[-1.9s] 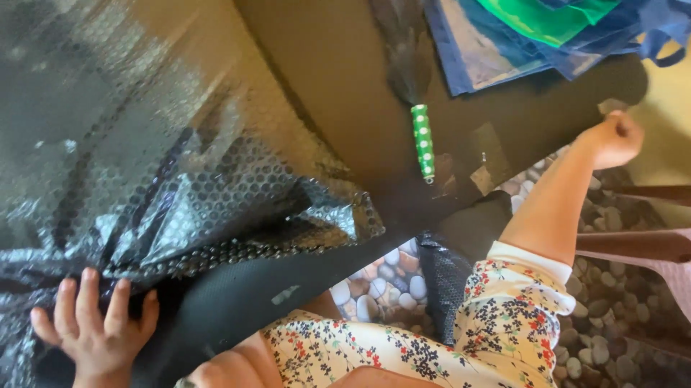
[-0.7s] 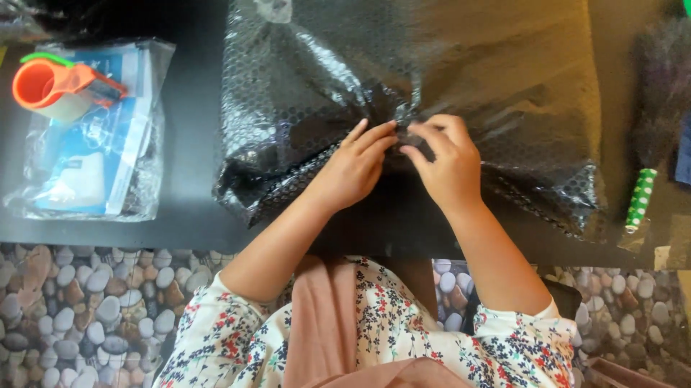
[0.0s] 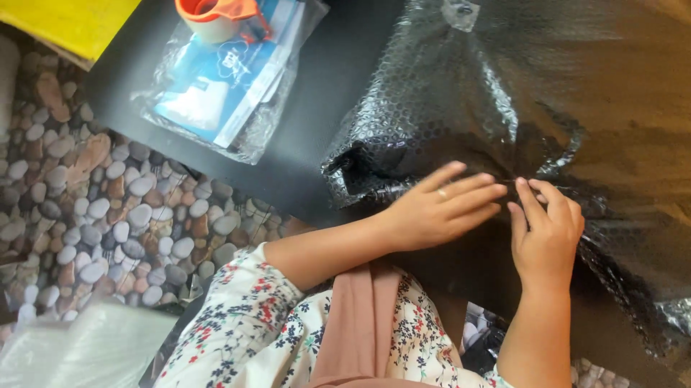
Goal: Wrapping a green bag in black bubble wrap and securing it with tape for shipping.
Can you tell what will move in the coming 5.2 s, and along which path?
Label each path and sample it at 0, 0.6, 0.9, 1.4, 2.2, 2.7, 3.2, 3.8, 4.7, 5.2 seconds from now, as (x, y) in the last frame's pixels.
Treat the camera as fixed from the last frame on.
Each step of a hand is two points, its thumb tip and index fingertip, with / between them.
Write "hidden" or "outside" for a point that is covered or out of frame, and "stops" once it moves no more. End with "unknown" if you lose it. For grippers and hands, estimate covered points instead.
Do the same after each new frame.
black bubble-wrapped package: (529, 119) (550, 127) (556, 95) (562, 114) stops
orange tape dispenser: (219, 13) (219, 13) (219, 13) outside (444, 205) (457, 232) (458, 232) (461, 240) (470, 243) (453, 271)
piece of clear tape: (515, 185) (529, 156) stops
left hand: (473, 211)/(498, 203) (372, 142)/(363, 141) (382, 92)/(374, 91) (203, 28)/outside (429, 235)/(433, 209) (442, 273)/(454, 233) (439, 272)/(453, 233) (444, 279)/(443, 260) (448, 286)/(432, 272) (437, 321)/(416, 291)
right hand: (517, 203)/(520, 182) (515, 236)/(569, 228) (513, 212)/(580, 180) (501, 240)/(507, 223) (470, 254)/(483, 191) (497, 237)/(525, 215) (494, 234)/(511, 226) (512, 245)/(512, 254) (502, 267)/(529, 274) (548, 312)/(566, 333)

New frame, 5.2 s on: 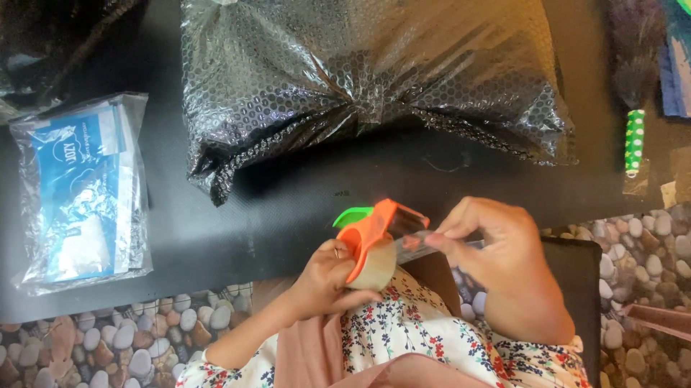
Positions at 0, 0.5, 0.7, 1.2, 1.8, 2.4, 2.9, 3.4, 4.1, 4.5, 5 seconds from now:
orange tape dispenser: (374, 242) (373, 246) (372, 248) (376, 259) (383, 253) (398, 236) (383, 229) (386, 217) stops
piece of clear tape: (412, 246) (417, 212) (413, 216) (418, 241) (538, 231) (572, 225) stops
piece of clear tape: hidden hidden hidden hidden hidden hidden hidden hidden hidden (428, 231) (431, 182)
left hand: (381, 295)/(353, 281) (373, 298)/(332, 282) (370, 298)/(334, 283) (382, 310)/(347, 297) (381, 302)/(349, 285) (396, 279)/(364, 268) (380, 272)/(363, 264) (390, 262)/(370, 253) (388, 259)/(370, 248) stops
right hand: (429, 237)/(450, 243) (411, 196)/(439, 192) (400, 198)/(426, 197) (408, 222)/(433, 226) (544, 228)/(551, 218) (577, 218)/(589, 207) (567, 215)/(604, 205) (416, 203)/(425, 186) (417, 223)/(431, 225) (443, 222)/(455, 225) (433, 179)/(446, 179)

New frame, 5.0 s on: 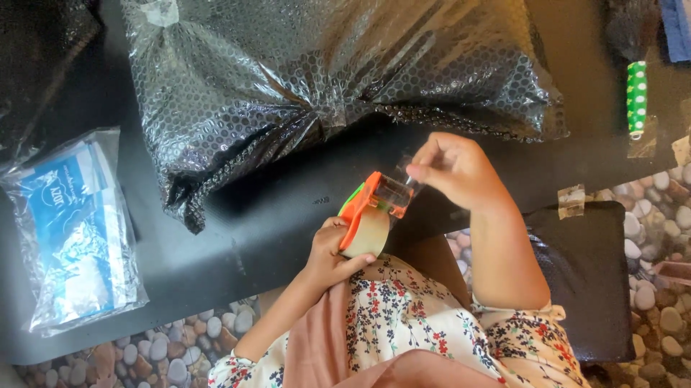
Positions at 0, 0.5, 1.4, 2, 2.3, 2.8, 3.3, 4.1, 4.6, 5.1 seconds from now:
piece of clear tape: (406, 176) (407, 223) (403, 175) (402, 178) (460, 169) (611, 193) (599, 191) stops
left hand: (372, 257)/(359, 245) (379, 249)/(364, 239) (373, 255)/(362, 250) (365, 260)/(357, 252) (357, 260)/(352, 250) (364, 253)/(348, 253) (363, 254)/(343, 255) (372, 261)/(354, 253) (373, 251)/(356, 244) (369, 261)/(357, 248)
right hand: (408, 172)/(422, 170) (421, 222)/(437, 225) (396, 163)/(410, 165) (398, 181)/(412, 183) (464, 175)/(476, 166) (615, 196)/(628, 171) (602, 180)/(627, 167) (387, 199)/(389, 185) (381, 216)/(392, 217) (392, 237)/(402, 239)

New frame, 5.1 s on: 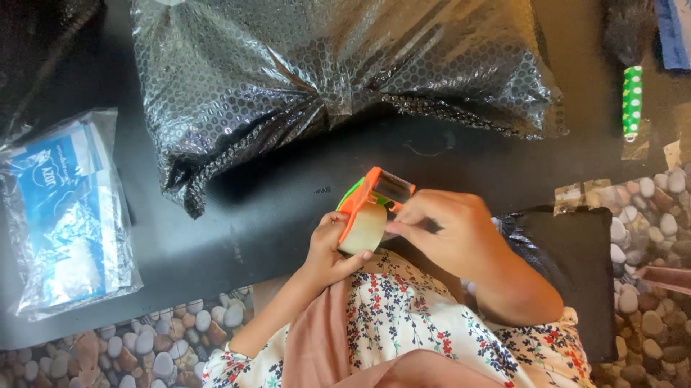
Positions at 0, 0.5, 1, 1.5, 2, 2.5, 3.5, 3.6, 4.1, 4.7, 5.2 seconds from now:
piece of clear tape: hidden (406, 167) (401, 184) (505, 183) (534, 212) (524, 205) (530, 207) stops
left hand: (369, 252)/(357, 240) (365, 253)/(349, 249) (363, 254)/(347, 250) (354, 251)/(346, 248) (355, 248)/(341, 249) (348, 250)/(343, 244) (366, 253)/(354, 244) (367, 252)/(356, 245) (365, 257)/(358, 246) (364, 250)/(354, 247) (370, 260)/(354, 245)
right hand: (397, 225)/(408, 227) (407, 156)/(427, 156) (392, 176)/(407, 175) (519, 181)/(533, 172) (548, 209)/(571, 174) (538, 198)/(567, 177) (388, 202)/(394, 205) (389, 206)/(394, 209) (385, 222)/(401, 225) (412, 177)/(429, 172) (413, 173)/(437, 172)

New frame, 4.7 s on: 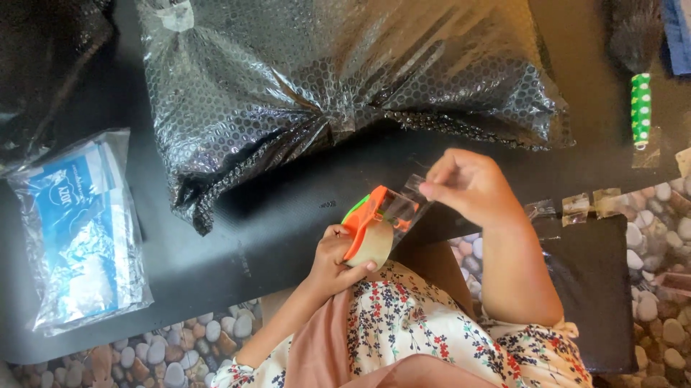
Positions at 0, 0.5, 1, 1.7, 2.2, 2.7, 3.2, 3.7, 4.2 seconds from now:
orange tape dispenser: (375, 226) (378, 224) (375, 223) (376, 228) (356, 221) (352, 223) (352, 222) (359, 218) (361, 225)
piece of clear tape: (413, 197) (419, 197) (422, 183) (407, 196) (445, 202) (507, 230) (497, 219) (504, 218) (513, 217)
left hand: (374, 264)/(364, 260) (380, 274)/(364, 258) (373, 263)/(358, 260) (372, 265)/(355, 260) (345, 260)/(343, 255) (341, 262)/(338, 257) (343, 260)/(339, 256) (359, 261)/(353, 248) (366, 269)/(356, 259)
right hand: (421, 191)/(437, 186) (422, 187)/(446, 186) (427, 173)/(448, 173) (403, 188)/(419, 187) (450, 201)/(465, 190) (521, 233)/(521, 216) (507, 220)/(516, 195) (508, 194)/(519, 185) (383, 206)/(387, 202)

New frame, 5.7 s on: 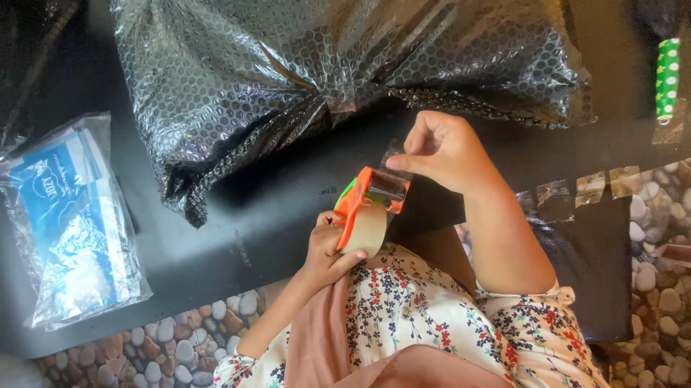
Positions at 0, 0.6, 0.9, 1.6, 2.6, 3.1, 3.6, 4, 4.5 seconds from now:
black bubble-wrapped package: (337, 54) (337, 54) (337, 54) (337, 54) (337, 54) (337, 54) (341, 42) (374, 52) (371, 58)
orange tape dispenser: (368, 210) (370, 203) (368, 205) (364, 215) (88, 289) (51, 251) (46, 266) stops
piece of clear tape: (395, 160) (398, 152) (396, 154) (403, 161) (470, 205) (475, 210) (480, 217) stops
left hand: (364, 252)/(357, 247) (366, 247)/(352, 244) (364, 251)/(353, 246) (359, 260)/(348, 248) (80, 296)/(102, 274) (105, 248)/(56, 265) (183, 207)/(183, 179) (261, 249)/(268, 239) (280, 250)/(242, 252)
right hand: (390, 163)/(415, 153) (395, 139)/(417, 135) (391, 141)/(411, 139) (414, 165)/(420, 158) (478, 205)/(490, 202) (419, 204)/(422, 186) (226, 166)/(223, 168) (325, 220)/(311, 217) (321, 221)/(293, 214)

